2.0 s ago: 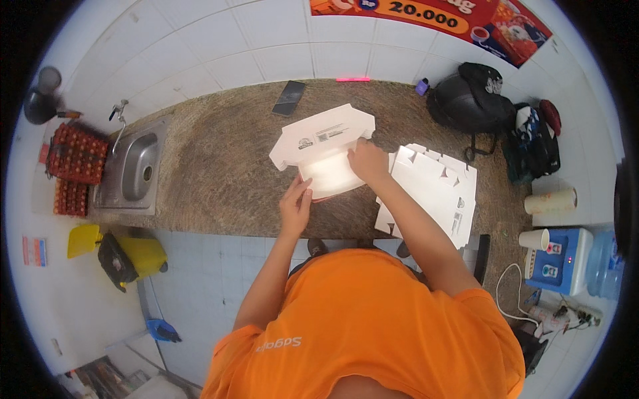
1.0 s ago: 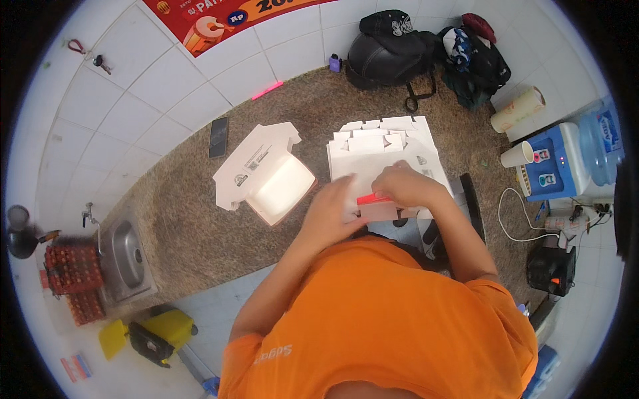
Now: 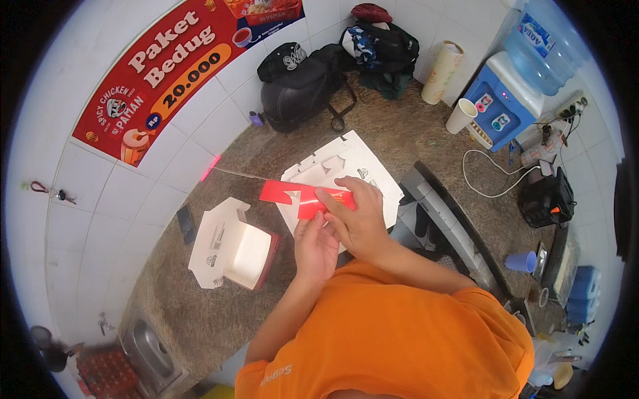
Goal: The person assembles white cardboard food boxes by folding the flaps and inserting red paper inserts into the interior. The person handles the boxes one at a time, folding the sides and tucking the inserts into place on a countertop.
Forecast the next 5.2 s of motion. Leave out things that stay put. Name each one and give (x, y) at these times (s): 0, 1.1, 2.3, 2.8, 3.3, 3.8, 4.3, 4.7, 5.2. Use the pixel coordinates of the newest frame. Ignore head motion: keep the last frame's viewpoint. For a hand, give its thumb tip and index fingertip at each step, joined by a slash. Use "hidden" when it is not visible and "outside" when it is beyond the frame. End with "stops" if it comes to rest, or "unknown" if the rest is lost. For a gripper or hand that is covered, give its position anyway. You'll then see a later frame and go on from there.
red and white cardboard food box: (300, 196) (326, 239) (269, 211) (286, 227) (291, 211) (316, 259) (325, 258) (317, 276) (315, 237)
left hand: (315, 212)/(318, 196) (299, 241)/(270, 217) (266, 217)/(269, 202) (277, 219)/(292, 204) (306, 224)/(312, 217) (319, 281)/(320, 275) (326, 274)/(326, 265) (330, 273)/(319, 249) (336, 276)/(286, 244)
right hand: (328, 221)/(322, 193) (346, 269)/(327, 232) (306, 243)/(308, 228) (308, 232)/(314, 227) (313, 240)/(310, 209) (332, 241)/(335, 224) (335, 277)/(330, 267) (345, 276)/(347, 265) (327, 233)/(318, 241)

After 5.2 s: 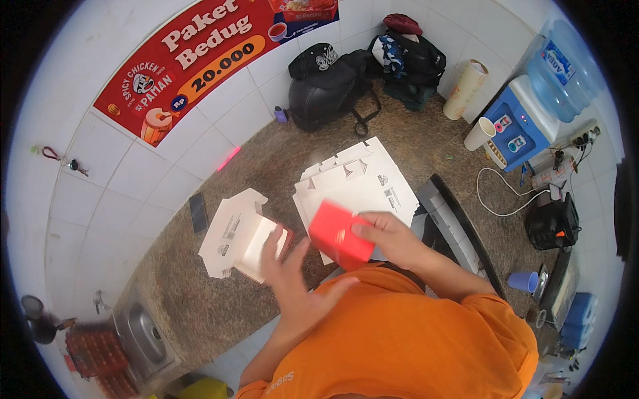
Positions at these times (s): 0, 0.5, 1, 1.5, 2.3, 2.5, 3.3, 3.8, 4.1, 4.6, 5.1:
red and white cardboard food box: (340, 235) (301, 257) (235, 273) (239, 240) (239, 246) (238, 245) (239, 238) stops
red and white cardboard food box: (359, 188) (359, 188) (359, 188) (359, 188) (359, 188) (359, 188) (354, 199) (351, 184) (324, 205) (335, 201) (350, 240)
left hand: (354, 276)/(312, 239) (345, 288)/(328, 278) (288, 282)/(236, 276) (259, 270)/(244, 262) (259, 277)/(250, 266) (257, 275)/(249, 266) (353, 247)/(348, 237) (334, 202)/(339, 191) (340, 217)/(345, 203) (334, 221)/(337, 208) (333, 259)/(324, 237)
right hand: (349, 233)/(339, 240) (316, 238)/(312, 227) (256, 231)/(258, 212) (273, 211)/(269, 201) (271, 208)/(267, 204) (267, 212)/(270, 205) (370, 238)/(362, 232) (348, 267)/(340, 232) (355, 243)/(352, 214) (359, 236)/(360, 195) (354, 244)/(350, 229)

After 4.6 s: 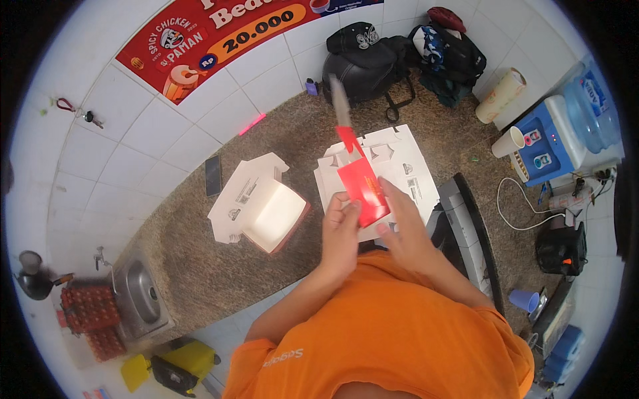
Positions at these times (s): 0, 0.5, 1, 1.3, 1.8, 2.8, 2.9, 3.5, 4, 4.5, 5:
red and white cardboard food box: (359, 182) (366, 225) (368, 194) (317, 200) (299, 209) (324, 245) (323, 245) (311, 238) (259, 184) (259, 202) (260, 205)
left hand: (359, 202)/(363, 189) (351, 241)/(345, 217) (320, 223)/(279, 199) (310, 213)/(308, 205) (302, 209)/(301, 195) (338, 250)/(329, 222) (339, 252)/(332, 224) (352, 264)/(326, 241) (263, 238)/(247, 227) (265, 241)/(251, 229) (265, 243)/(260, 234)
right hand: (382, 222)/(390, 180) (374, 229)/(373, 213) (400, 214)/(407, 175) (379, 204)/(386, 191) (329, 236)/(336, 223) (358, 244)/(361, 236) (359, 241)/(362, 236) (335, 209)/(330, 203) (279, 183)/(283, 167) (290, 175)/(291, 168) (283, 178)/(290, 172)

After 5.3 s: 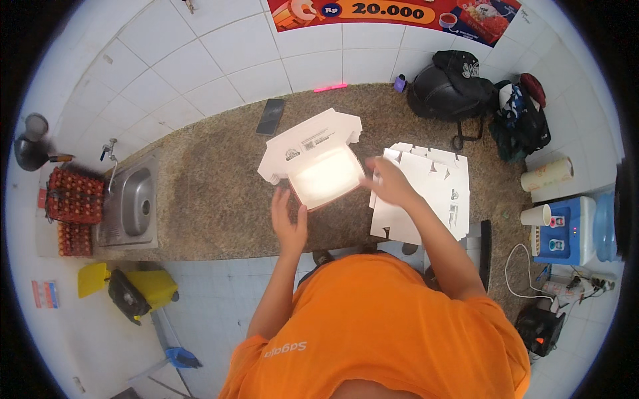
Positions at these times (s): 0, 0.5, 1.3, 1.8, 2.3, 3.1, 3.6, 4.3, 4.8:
red and white cardboard food box: (425, 195) (422, 195) (418, 187) (427, 210) (420, 236) (422, 181) (428, 192) (419, 200) (429, 213)
left hand: (299, 205)/(290, 192) (387, 222)/(383, 205) (424, 205)/(432, 200) (412, 220)/(417, 206) (409, 238)/(411, 202) (408, 210)/(410, 190) (401, 180)/(409, 178) (415, 182)/(423, 181) (418, 239)/(425, 228)
right hand: (363, 184)/(369, 167) (416, 226)/(414, 226) (429, 233)/(438, 208) (446, 224)/(453, 200) (422, 257)/(423, 235) (441, 222)/(461, 214) (420, 229)/(432, 212) (434, 224)/(440, 219) (448, 224)/(460, 202)

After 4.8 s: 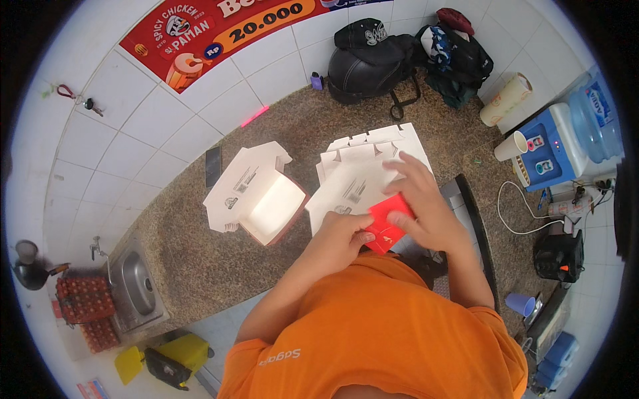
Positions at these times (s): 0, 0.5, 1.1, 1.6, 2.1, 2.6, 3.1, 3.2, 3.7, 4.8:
red and white cardboard food box: (367, 209) (359, 235) (328, 220) (258, 188) stops
red and white cardboard food box: (374, 152) (374, 152) (374, 152) (374, 152) (374, 152) (374, 152) (358, 188) (363, 186) (368, 177) (370, 225)
left hand: (373, 236)/(376, 221) (369, 240)/(364, 233) (361, 253)/(321, 225) (262, 229)/(248, 217) (266, 236)/(256, 221) (264, 236)/(255, 223) (367, 226)/(362, 207) (372, 218)/(370, 198) (365, 193)/(371, 179) (355, 238)/(349, 215)
right hand: (393, 212)/(395, 185) (386, 235)/(391, 234) (332, 189)/(330, 169) (289, 171)/(290, 157) (293, 165)/(291, 160) (288, 174)/(297, 161) (387, 224)/(380, 217) (386, 212)/(382, 209) (363, 235)/(367, 198) (375, 233)/(376, 215)

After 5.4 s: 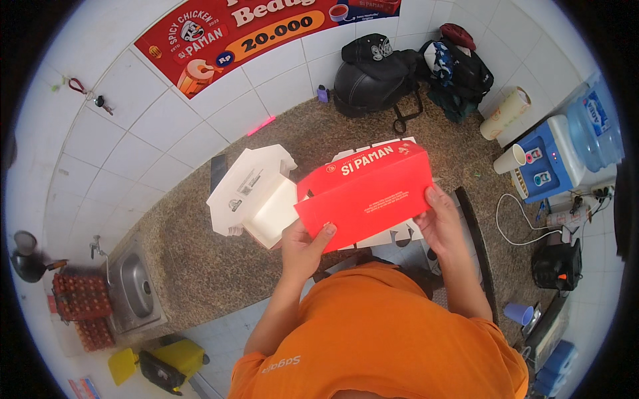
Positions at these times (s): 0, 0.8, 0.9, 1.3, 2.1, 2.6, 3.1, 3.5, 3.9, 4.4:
red and white cardboard food box: (364, 195) (337, 220) (325, 210) (337, 196) (334, 249) (332, 245) (268, 184) (265, 196) stops
left hand: (327, 224)/(314, 202) (331, 212)/(334, 200) (323, 206)/(329, 193) (356, 219)/(358, 205) (350, 260)/(342, 228) (353, 277)/(325, 246) (263, 237)/(250, 225) (267, 239)/(253, 224) stops
right hand: (421, 194)/(417, 177) (373, 214)/(371, 209) (366, 225)/(365, 223) (361, 223)/(366, 204) (362, 252)/(367, 250) (333, 214)/(331, 199) (293, 178)/(293, 158) (299, 173)/(296, 164) (294, 173)/(296, 167) (385, 247)/(371, 221)

